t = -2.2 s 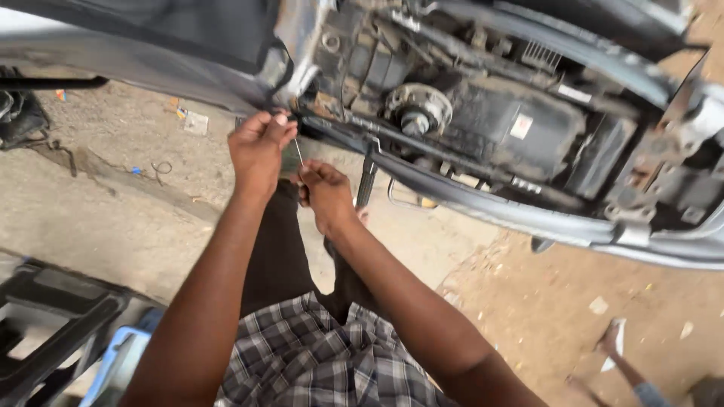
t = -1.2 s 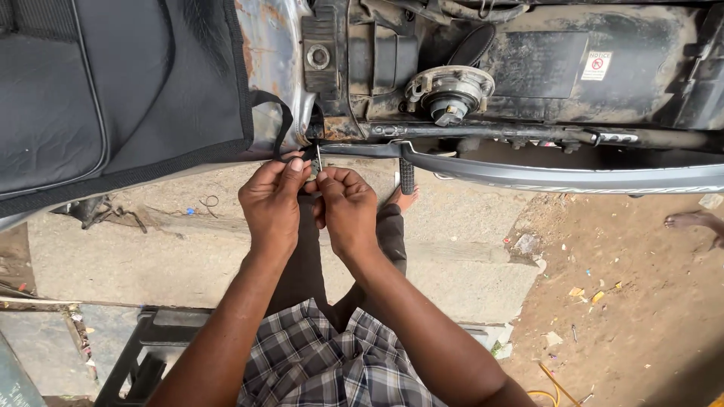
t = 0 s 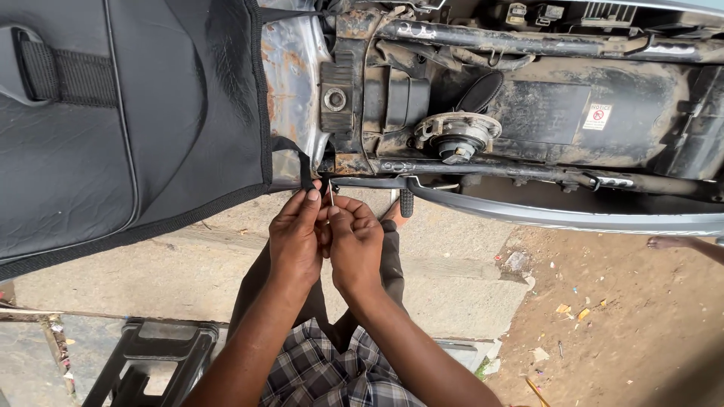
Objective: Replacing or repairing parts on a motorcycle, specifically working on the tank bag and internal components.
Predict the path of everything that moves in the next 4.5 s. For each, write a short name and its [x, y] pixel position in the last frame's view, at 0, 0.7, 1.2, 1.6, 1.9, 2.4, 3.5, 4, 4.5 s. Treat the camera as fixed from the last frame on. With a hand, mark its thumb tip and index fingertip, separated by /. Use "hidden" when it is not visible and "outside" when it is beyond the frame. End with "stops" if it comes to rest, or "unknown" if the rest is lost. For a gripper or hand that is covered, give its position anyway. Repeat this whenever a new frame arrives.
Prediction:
thin metal hooked rod: [331, 198] [338, 204] [342, 190] [346, 178] [348, 171] [364, 181] [374, 159] [359, 156] [370, 161]
thin black tie strap: [308, 175] [317, 179] [316, 174] [324, 177] [328, 179] [323, 183] stops
right hand: [334, 210]/[329, 205] [352, 226]/[351, 217] [338, 196]/[351, 190] [351, 185]/[342, 171] [373, 190]/[367, 178] [384, 184]/[386, 174] [356, 153]/[352, 159] [346, 152]/[352, 148] [359, 154]/[364, 152]

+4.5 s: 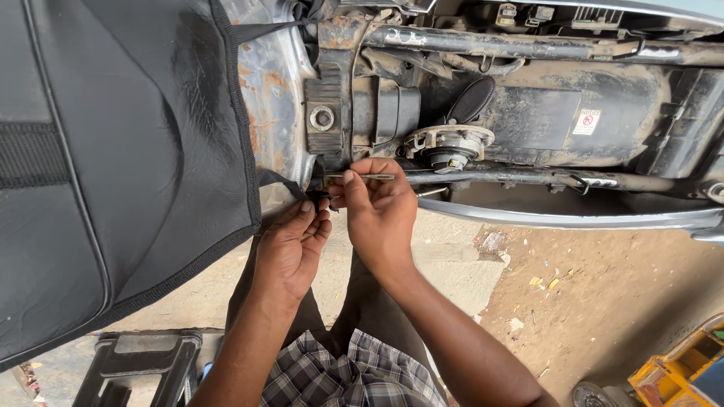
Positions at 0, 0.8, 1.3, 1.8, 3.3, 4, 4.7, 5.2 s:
thin metal hooked rod: [360, 176] [350, 195] [357, 233] [444, 290] [365, 73] stops
black tank bag with orange-lined flap: [113, 158] [113, 158] [113, 158] [113, 158] [113, 158] outside outside outside
thin black tie strap: [308, 194] [298, 196] [323, 201] [344, 216] [321, 192] [326, 163] [330, 135] [336, 166]
left hand: [306, 204]/[311, 200] [304, 210]/[313, 204] [308, 201]/[332, 200] [341, 220]/[348, 224] [373, 231]/[372, 236] [239, 215]/[263, 232] [184, 249]/[211, 248] [207, 241]/[228, 243]
right hand: [348, 170]/[353, 167] [381, 194]/[387, 192] [385, 218]/[394, 213] [472, 276]/[472, 273] [347, 186]/[347, 192] [323, 154]/[331, 171] [315, 94]/[316, 109] [318, 130]/[325, 146]

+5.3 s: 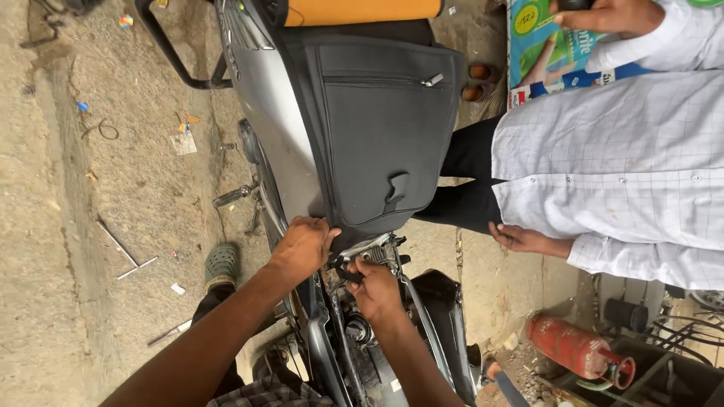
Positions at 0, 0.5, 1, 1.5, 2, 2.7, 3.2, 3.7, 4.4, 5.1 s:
black tank bag with orange-lined flap: [379, 124] [373, 130] [380, 120] [386, 124] [390, 122] [332, 185] [391, 81] [353, 149] [384, 132] [377, 137]
thin black tie strap: [347, 272] [344, 272] [331, 272] hidden hidden hidden hidden hidden hidden hidden
left hand: [339, 232]/[324, 237] [334, 237]/[320, 242] [333, 264]/[338, 272] [336, 273]/[342, 276] [331, 277]/[336, 284] [298, 295]/[297, 304] unknown
right hand: [361, 257]/[357, 261] [356, 254]/[354, 257] [335, 284]/[329, 293] [287, 140]/[290, 93] [264, 150]/[276, 81] [455, 77]/[480, 52] [328, 74]/[330, 22] [334, 50]/outside [328, 56]/[382, 9] [310, 116]/[354, 63]

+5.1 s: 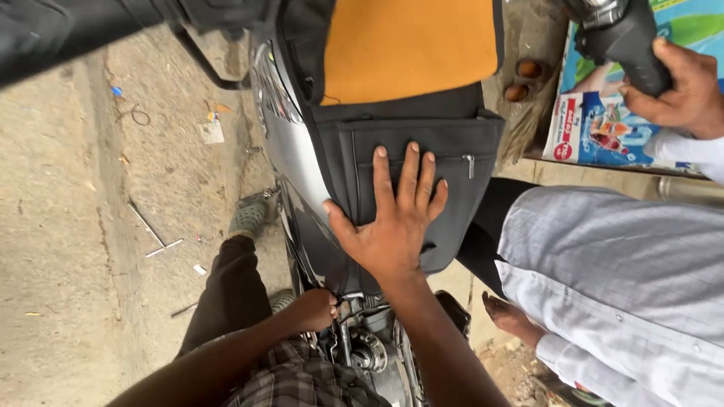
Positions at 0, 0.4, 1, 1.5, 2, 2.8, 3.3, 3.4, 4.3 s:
black tank bag with orange-lined flap: [402, 187] [379, 165] [374, 183] [376, 183] [382, 178] [374, 236] [376, 258] [377, 257] [397, 209]
thin black tie strap: hidden hidden [331, 306] hidden hidden [342, 321] [349, 305] [349, 304] [338, 317]
left hand: [329, 314]/[318, 319] [330, 312]/[323, 318] [322, 320]/[325, 322] [317, 316]/[314, 310] [332, 309]/[327, 311] [338, 329]/[334, 314] [349, 288]/[330, 298] [346, 287]/[328, 299] [331, 307]/[337, 302]
right hand: [330, 203]/[383, 150] [492, 235]/[483, 228] [461, 230]/[441, 255] [484, 99]/[468, 112] [483, 104]/[485, 104] [355, 321]/[354, 323] [373, 303]/[367, 314] [372, 302]/[366, 314] [351, 324]/[344, 322]

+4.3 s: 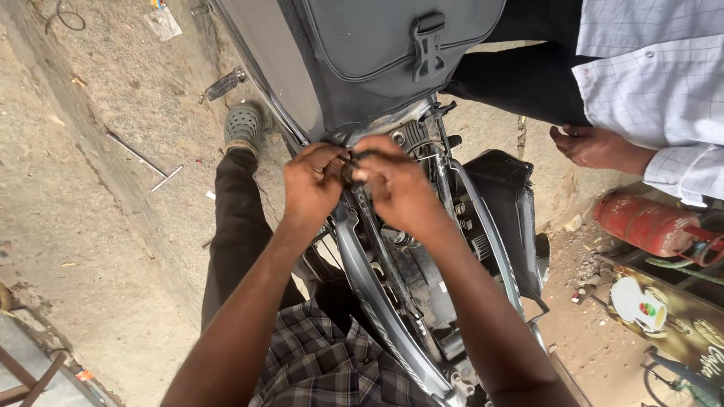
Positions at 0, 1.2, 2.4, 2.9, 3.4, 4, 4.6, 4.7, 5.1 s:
thin black tie strap: [347, 167] [343, 160] [345, 156] [347, 156] [345, 150] [347, 155] stops
right hand: [367, 171]/[356, 168] [345, 163]/[343, 150] [354, 159]/[354, 148] [345, 155]/[354, 154] [348, 156]/[349, 145] [342, 163]/[350, 153] [356, 188]/[366, 163] [355, 178]/[363, 173] [370, 165]/[357, 169]

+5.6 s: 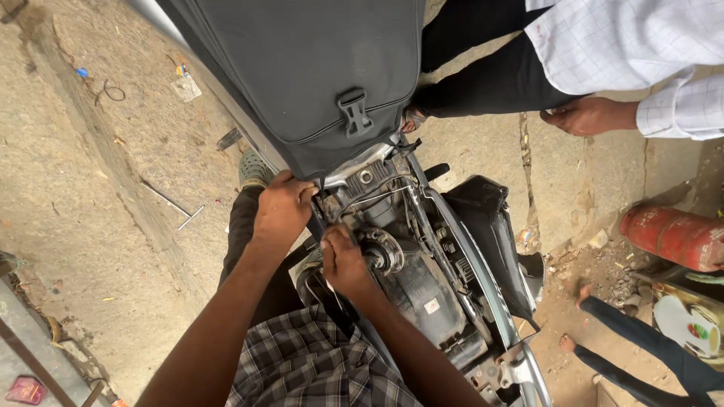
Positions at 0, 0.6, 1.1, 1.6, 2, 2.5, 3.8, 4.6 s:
thin black tie strap: [318, 215] [312, 210] [325, 191] [317, 190] [313, 189] [308, 197] [320, 214] [315, 186]
left hand: [312, 189]/[310, 186] [311, 201]/[301, 214] [303, 198]/[304, 192] [303, 186]/[303, 184] [300, 190]/[301, 189] [301, 191]/[302, 190] [314, 195]/[305, 200] [322, 192]/[308, 201]
right hand: [323, 242]/[327, 244] [303, 232]/[305, 236] [349, 195]/[347, 187] [318, 200]/[328, 180] [314, 191]/[329, 195] [316, 194]/[326, 193] [324, 230]/[327, 224] [343, 222]/[339, 193]

